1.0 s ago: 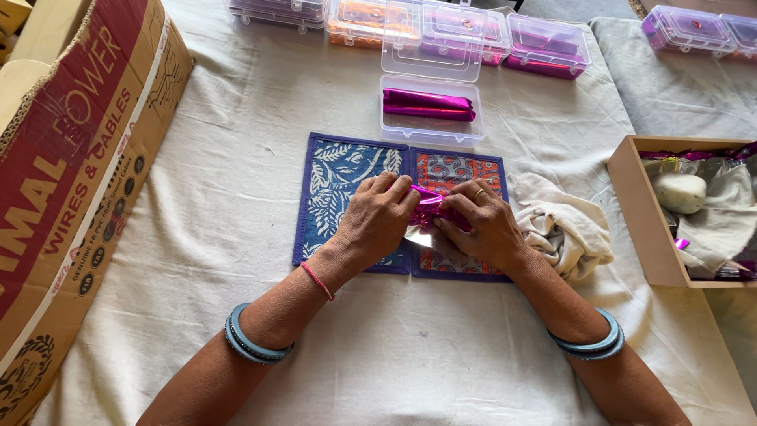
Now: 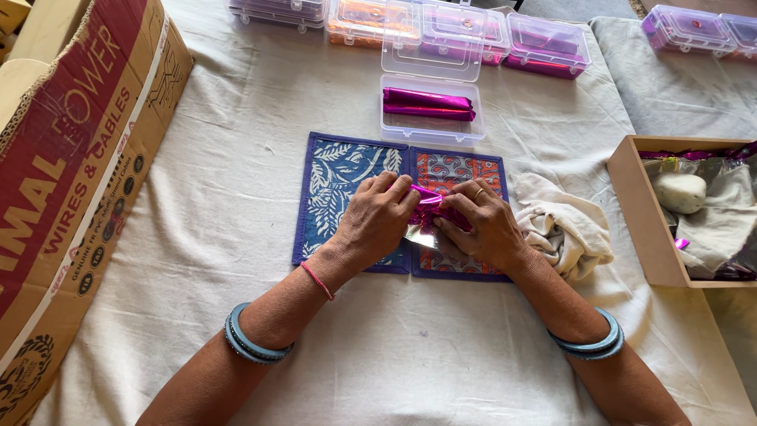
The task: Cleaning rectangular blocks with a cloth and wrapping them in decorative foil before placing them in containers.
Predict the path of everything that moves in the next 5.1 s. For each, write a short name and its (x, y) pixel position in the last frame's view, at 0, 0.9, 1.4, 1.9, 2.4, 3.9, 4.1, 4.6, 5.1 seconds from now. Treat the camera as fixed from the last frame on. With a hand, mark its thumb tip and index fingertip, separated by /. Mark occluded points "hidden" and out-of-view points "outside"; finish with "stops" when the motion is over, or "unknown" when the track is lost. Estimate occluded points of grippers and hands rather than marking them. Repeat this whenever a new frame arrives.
left hand: (411, 213)/(416, 195) (407, 214)/(417, 195) (408, 212)/(417, 195) (409, 209)/(408, 180) (409, 215)/(411, 187) (405, 225)/(406, 185) (403, 228)/(403, 197) (417, 215)/(411, 184) (414, 203)/(408, 178)
right hand: (438, 221)/(442, 202) (438, 220)/(444, 202) (442, 217)/(448, 193) (446, 223)/(451, 194) (444, 220)/(448, 191) (434, 234)/(441, 203) (436, 235)/(442, 203) (439, 227)/(445, 195) (436, 225)/(440, 183)

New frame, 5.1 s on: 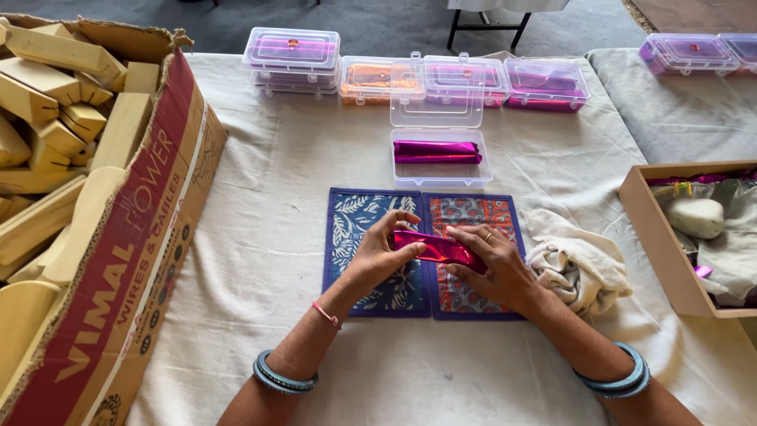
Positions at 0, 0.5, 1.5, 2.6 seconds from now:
block wrapped in magenta foil: (436, 248) (438, 250) (440, 169) (434, 168)
left hand: (425, 247)/(418, 222) (424, 246)/(417, 219) (407, 224)/(409, 216) (409, 230)/(414, 225)
right hand: (448, 268)/(448, 228) (453, 262)/(448, 240) (452, 171)/(448, 160) (454, 161)/(453, 150)

